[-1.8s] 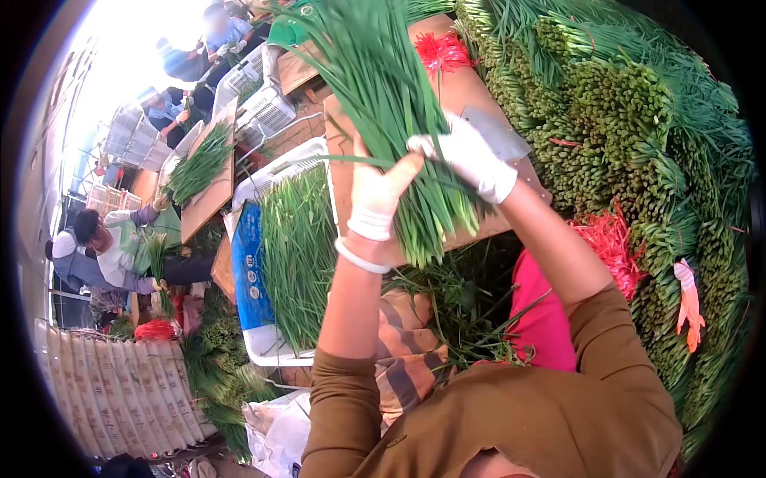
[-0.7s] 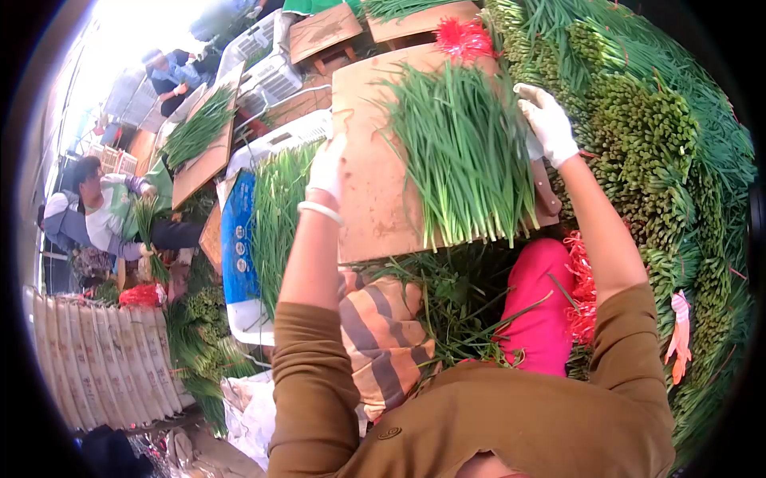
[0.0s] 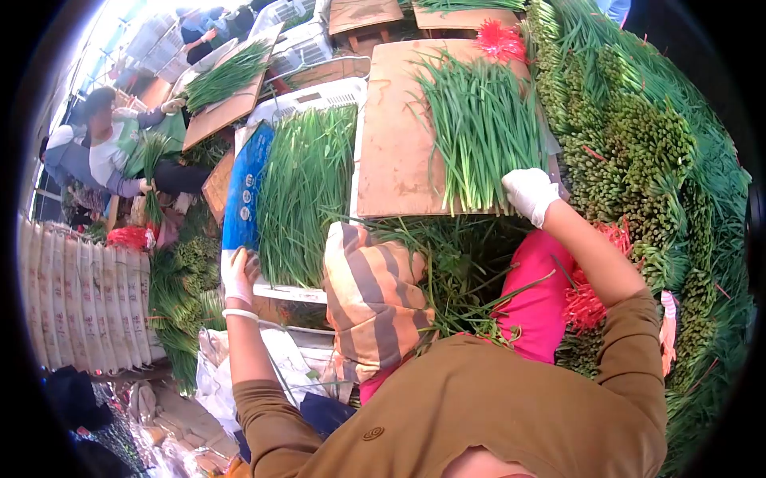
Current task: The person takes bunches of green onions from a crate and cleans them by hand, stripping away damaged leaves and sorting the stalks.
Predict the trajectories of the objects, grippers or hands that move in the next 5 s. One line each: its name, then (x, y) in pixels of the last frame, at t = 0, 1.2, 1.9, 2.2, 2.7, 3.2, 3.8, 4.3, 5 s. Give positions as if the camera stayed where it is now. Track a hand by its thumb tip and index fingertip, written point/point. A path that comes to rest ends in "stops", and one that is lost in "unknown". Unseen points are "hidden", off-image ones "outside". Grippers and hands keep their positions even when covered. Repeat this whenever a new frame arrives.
bunch of green onions: hidden hidden hidden hidden (304, 227) (287, 238) (290, 255) (271, 325) (273, 329)
left hand: (241, 250)/(242, 246) (298, 265)/(285, 267) (318, 258)/(304, 256) (298, 262)/(267, 264) (319, 262)/(303, 263) (269, 289)/(265, 285) (298, 304)/(266, 285) (298, 368)/(308, 363) (334, 418)/(339, 392)
right hand: (512, 193)/(514, 190) (406, 190)/(412, 188) (402, 189)/(403, 188) (402, 190)/(401, 188) (401, 189)/(401, 188) (403, 189)/(404, 188) (430, 167)/(430, 165) (458, 179)/(452, 169) (329, 332)/(303, 314)

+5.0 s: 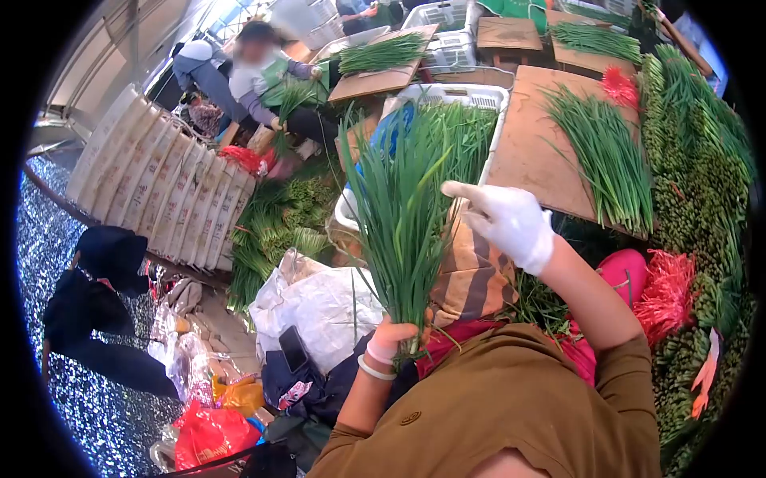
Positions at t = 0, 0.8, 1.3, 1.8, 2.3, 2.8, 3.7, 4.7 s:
bunch of green onions: (401, 227) (365, 224) (370, 204) (368, 228) (321, 272) (398, 248) (376, 239) (343, 226)
left hand: (412, 330)/(426, 311) (375, 313)/(396, 296) (374, 329)/(405, 285) (374, 324)/(405, 303) (340, 316)/(352, 302) (413, 297)/(430, 289) (401, 274)/(414, 268) (374, 283)/(396, 272)
right hand: (470, 215)/(457, 193) (557, 270)/(551, 243) (472, 247)/(447, 267) (484, 158)/(473, 157) (505, 226)/(511, 234) (448, 349)/(463, 337) (434, 320)/(421, 301) (633, 172)/(627, 163)

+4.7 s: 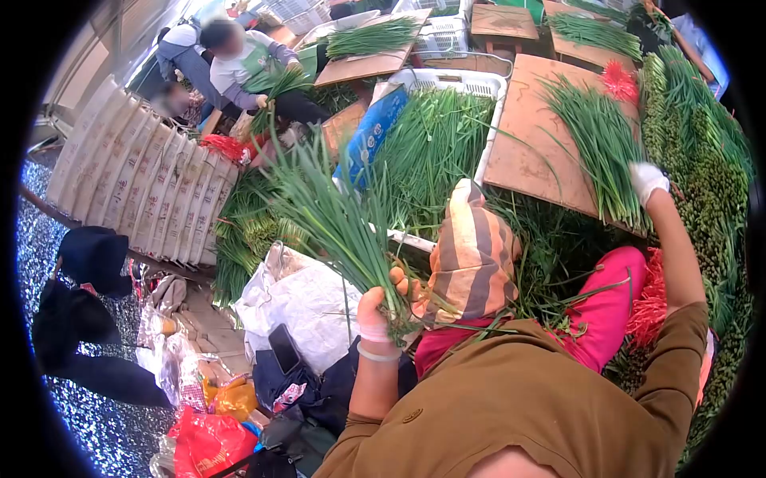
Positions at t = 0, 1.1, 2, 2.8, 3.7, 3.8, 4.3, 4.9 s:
bunch of green onions: (341, 225) (577, 184) (485, 209) (448, 234) (427, 229) (447, 225) (446, 235) (431, 251)
left hand: (377, 288)/(400, 275) (513, 303)/(516, 245) (465, 166)/(470, 170) (397, 193)/(408, 185) (363, 211)/(376, 209) (376, 206)/(389, 203) (389, 208)/(400, 200) (373, 224)/(385, 215)
right hand: (634, 170)/(628, 160) (594, 115)/(566, 111) (560, 133)/(544, 115) (506, 248)/(498, 257) (568, 229)/(559, 234) (533, 242)/(527, 242) (521, 243)/(519, 240) (517, 245)/(515, 220)

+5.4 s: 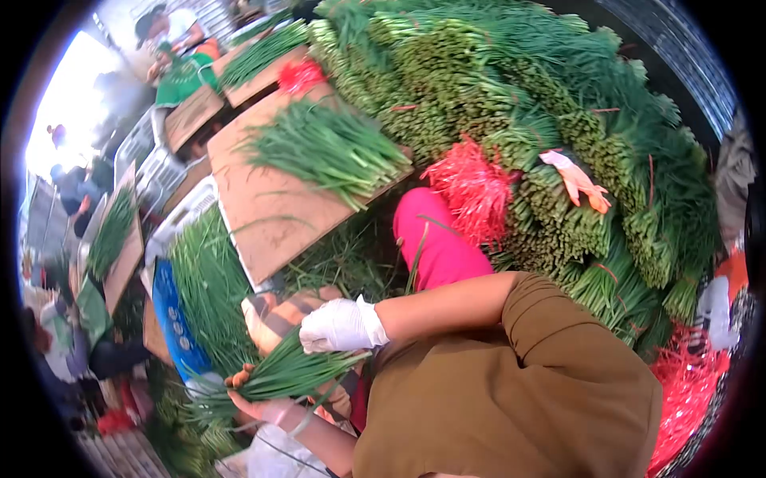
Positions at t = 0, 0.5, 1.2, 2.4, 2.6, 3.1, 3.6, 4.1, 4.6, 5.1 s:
bunch of green onions: (287, 370) (289, 371) (278, 368) (263, 364) (261, 366) (263, 370) (259, 376) (263, 371) (259, 378) (268, 381)
left hand: (229, 392)/(232, 381) (229, 389)/(229, 374) (243, 403)/(246, 386) (235, 407)/(237, 394) (235, 405)/(238, 395) (234, 410)/(236, 400) (226, 406)/(232, 397) (226, 403)/(230, 395) (224, 407)/(229, 398) (229, 410)/(227, 401)
right hand: (316, 346)/(315, 344) (347, 313)/(344, 311) (327, 334)/(324, 334) (326, 327)/(301, 310) (298, 339)/(278, 322) (339, 260)/(327, 260) (314, 345)/(312, 341) (338, 278)/(336, 274) (304, 357)/(306, 352) (315, 289)/(314, 289)

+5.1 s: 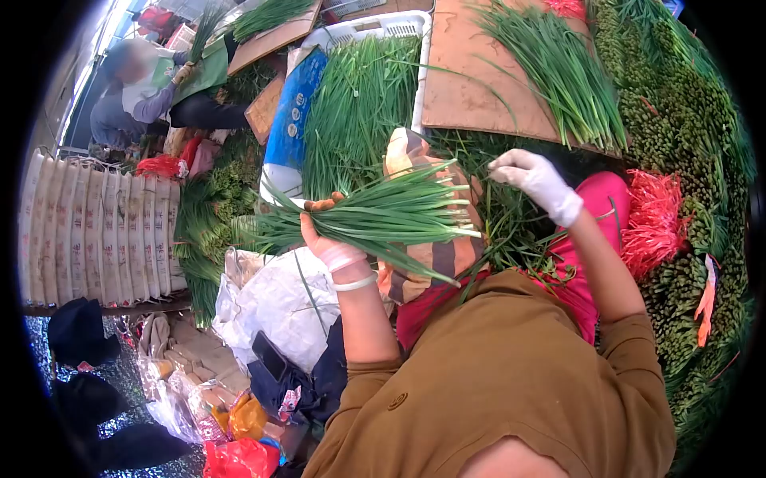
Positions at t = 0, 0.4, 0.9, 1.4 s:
left hand: (302, 215)/(309, 205) (302, 216)/(309, 203) (317, 202)/(327, 188) (295, 211)/(302, 200)
right hand: (499, 173)/(496, 173) (481, 201)/(486, 198) (464, 206)/(447, 182) (528, 180)/(533, 178)

